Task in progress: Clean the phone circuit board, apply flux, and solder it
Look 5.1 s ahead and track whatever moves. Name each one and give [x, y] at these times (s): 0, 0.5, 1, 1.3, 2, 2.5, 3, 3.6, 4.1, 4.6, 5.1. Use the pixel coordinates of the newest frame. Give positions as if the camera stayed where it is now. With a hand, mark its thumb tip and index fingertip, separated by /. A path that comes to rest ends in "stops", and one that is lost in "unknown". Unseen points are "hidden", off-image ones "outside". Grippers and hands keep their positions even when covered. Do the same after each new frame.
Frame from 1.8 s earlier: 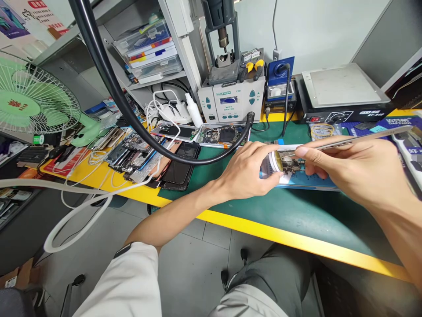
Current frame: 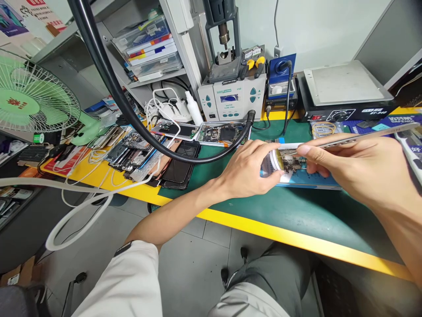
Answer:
right hand: [298, 149]/[305, 162] [299, 149]/[306, 162] [299, 148]/[305, 160] [300, 149]/[306, 162] [298, 149]/[305, 160] [298, 149]/[304, 160] [299, 149]/[308, 164] [299, 149]/[309, 164] [299, 149]/[312, 170] [302, 148]/[311, 172] [305, 150]/[316, 172]

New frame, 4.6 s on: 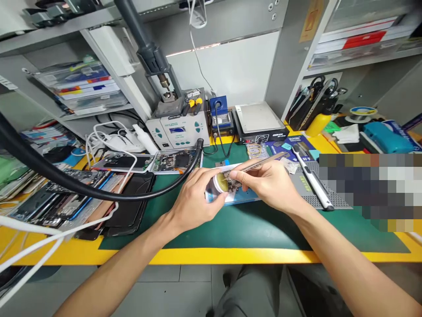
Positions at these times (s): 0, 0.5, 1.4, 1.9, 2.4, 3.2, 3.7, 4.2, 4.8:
right hand: [230, 173]/[242, 191] [232, 174]/[243, 191] [231, 174]/[239, 189] [239, 170]/[254, 187] [235, 173]/[248, 188] [237, 174]/[246, 187] [240, 173]/[246, 185] [240, 173]/[248, 185] [239, 172]/[242, 183]

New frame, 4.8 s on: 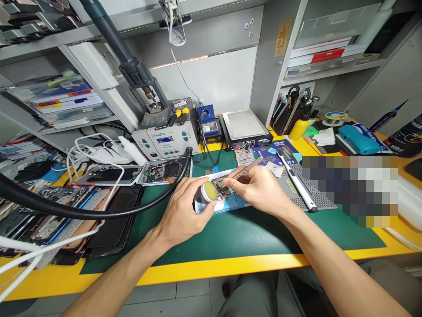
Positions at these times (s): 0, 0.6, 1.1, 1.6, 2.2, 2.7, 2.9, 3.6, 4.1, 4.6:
right hand: [226, 180]/[230, 190] [224, 181]/[227, 190] [222, 180]/[235, 196] [219, 182]/[229, 196] stops

